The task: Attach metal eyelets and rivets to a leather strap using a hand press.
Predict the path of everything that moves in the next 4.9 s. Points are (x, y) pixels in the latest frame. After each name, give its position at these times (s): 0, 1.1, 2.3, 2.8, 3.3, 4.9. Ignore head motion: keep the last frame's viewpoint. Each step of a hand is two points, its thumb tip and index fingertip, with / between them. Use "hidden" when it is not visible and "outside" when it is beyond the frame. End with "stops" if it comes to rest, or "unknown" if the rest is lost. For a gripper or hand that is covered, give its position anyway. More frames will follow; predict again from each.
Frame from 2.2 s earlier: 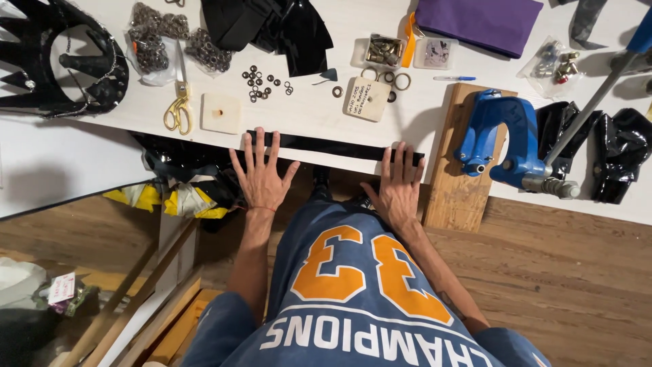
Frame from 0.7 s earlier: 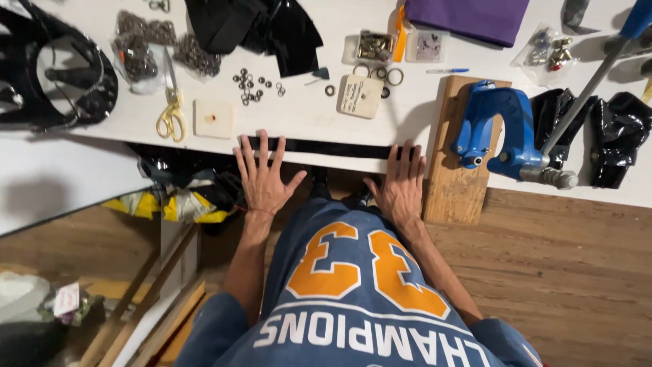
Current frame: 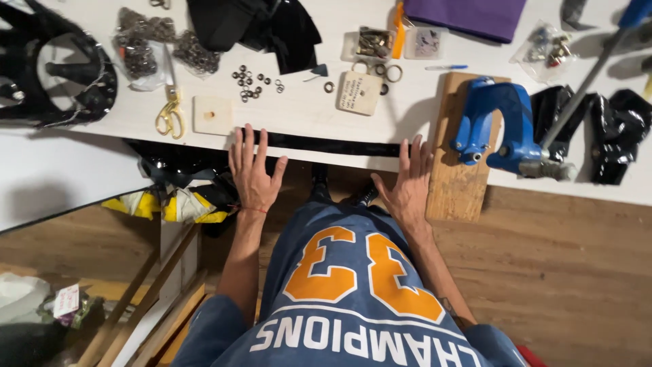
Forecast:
square cream block with handwriting: (359, 93) (354, 119) stops
left hand: (288, 158)/(267, 131) (350, 141)/(358, 101) (328, 97)/(325, 94) (297, 103)/(294, 104) (289, 105)/(287, 104) unknown
right hand: (373, 178)/(403, 143) (383, 184)/(402, 155) (382, 181)/(392, 159) (373, 174)/(380, 154) (381, 176)/(388, 156) (401, 196)/(408, 174)

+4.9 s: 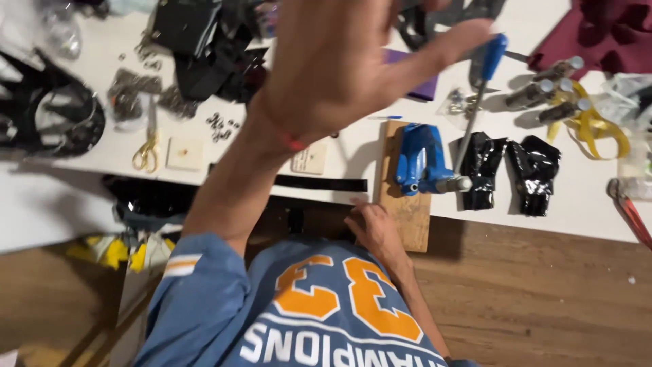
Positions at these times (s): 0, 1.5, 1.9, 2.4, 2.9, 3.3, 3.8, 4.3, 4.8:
small clear box of press dies: (324, 97) (324, 97) (324, 97) (320, 100) (314, 97) (307, 84) (305, 91) (310, 98) (311, 103)
right hand: (350, 220)/(354, 200) (481, 204)/(491, 176) (451, 212)/(457, 209) (341, 215)/(344, 205) (333, 143)/(335, 136) (334, 100)/(327, 95) (326, 102)/(318, 93) (325, 105)/(317, 98) (324, 111)/(318, 106)

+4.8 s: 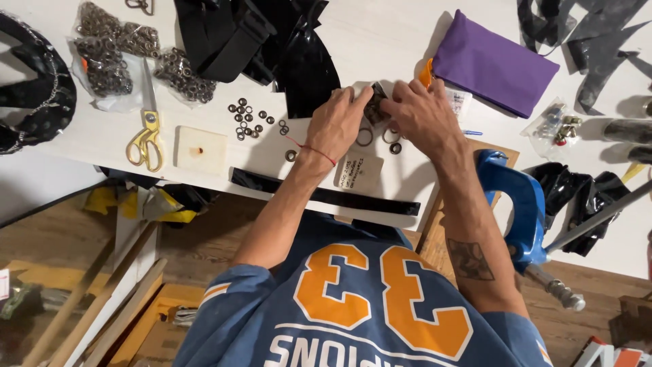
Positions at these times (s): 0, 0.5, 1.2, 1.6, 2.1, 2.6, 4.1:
cylindrical metal press die: hidden (397, 132) (422, 203) (460, 250) (476, 232) (480, 238) (486, 232)
short brass press die: hidden (362, 124) (380, 211) (437, 245) (463, 259) (466, 277) (489, 248)
left hand: (354, 108)/(365, 89) (373, 125)/(365, 113) (403, 214)/(389, 197) (429, 245)/(445, 227) (457, 261)/(459, 249) (454, 277)/(458, 262) (488, 249)/(494, 239)
right hand: (392, 121)/(384, 111) (393, 139)/(399, 124) (421, 209)/(424, 194) (465, 259)/(456, 241) (479, 235)/(487, 231) (481, 242)/(492, 239) (489, 235)/(491, 231)

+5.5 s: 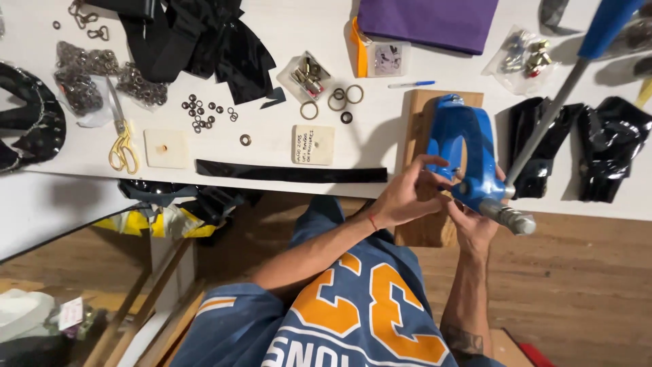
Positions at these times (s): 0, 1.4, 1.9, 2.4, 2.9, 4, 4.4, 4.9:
left hand: (443, 204)/(445, 163) (436, 201)/(447, 169) (443, 200)/(451, 189) (418, 203)/(417, 184) (361, 215)/(346, 199) outside unknown
right hand: (449, 196)/(497, 168) (459, 186)/(491, 148) (462, 183)/(498, 148) (455, 195)/(504, 150) (450, 184)/(502, 142) (492, 221)/(522, 223) (426, 261)/(444, 250) (305, 116)/(325, 78)

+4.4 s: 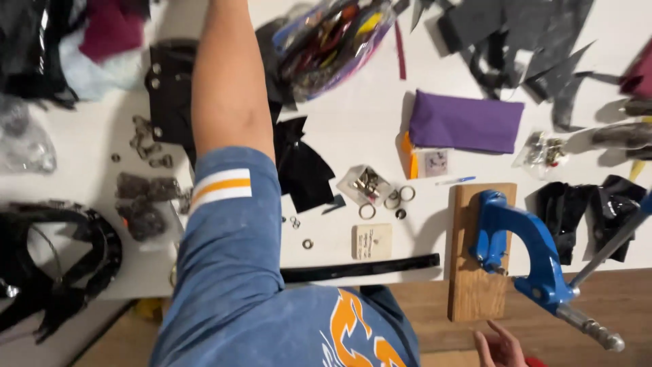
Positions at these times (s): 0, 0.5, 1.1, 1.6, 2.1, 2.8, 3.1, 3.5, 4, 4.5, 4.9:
small clear box of press dies: (367, 185) (367, 185) (367, 185) (386, 186) (411, 169) (432, 167) stops
clear compartment box of eyelets and rivets: hidden hidden (287, 50) (325, 99) (344, 88) (343, 93) (346, 105) (346, 103) (343, 124) stops
small brass rivet cap: hidden hidden hidden hidden hidden hidden hidden hidden hidden (391, 97) (408, 219)
right hand: (478, 333)/(493, 321) (391, 242)/(404, 206) (369, 25)/(353, 18) (386, 189)/(393, 158) (413, 190)/(427, 159) (385, 166)/(393, 141) (411, 162)/(400, 148) (394, 160)/(397, 151) (383, 101)/(382, 94) (390, 99)/(393, 97) (416, 224)/(415, 219)

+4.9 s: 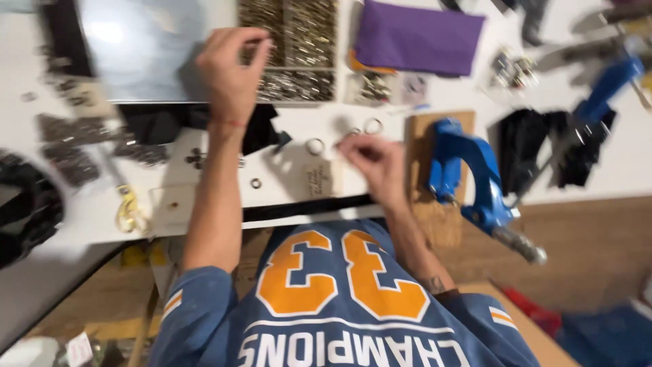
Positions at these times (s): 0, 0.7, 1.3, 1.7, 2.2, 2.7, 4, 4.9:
small brass rivet cap: (339, 146) (453, 202) (456, 200) (457, 198) (458, 201) hidden hidden hidden
small brass rivet post: (269, 40) (319, 162) (294, 168) (292, 170) (288, 172) (305, 171) (356, 144) (364, 146)
left hand: (269, 44)/(264, 37) (317, 163)/(315, 160) (293, 169)/(289, 167) (292, 171)/(288, 169) (286, 174)/(283, 171) (303, 174)/(301, 169) (351, 150)/(353, 139) (359, 154)/(362, 141)
right hand: (348, 151)/(346, 145) (456, 206)/(464, 204) (454, 202)/(468, 198) (460, 200)/(465, 198) (460, 201)/(464, 198) (469, 219)/(472, 218) (382, 205)/(380, 197) (384, 204)/(383, 194)

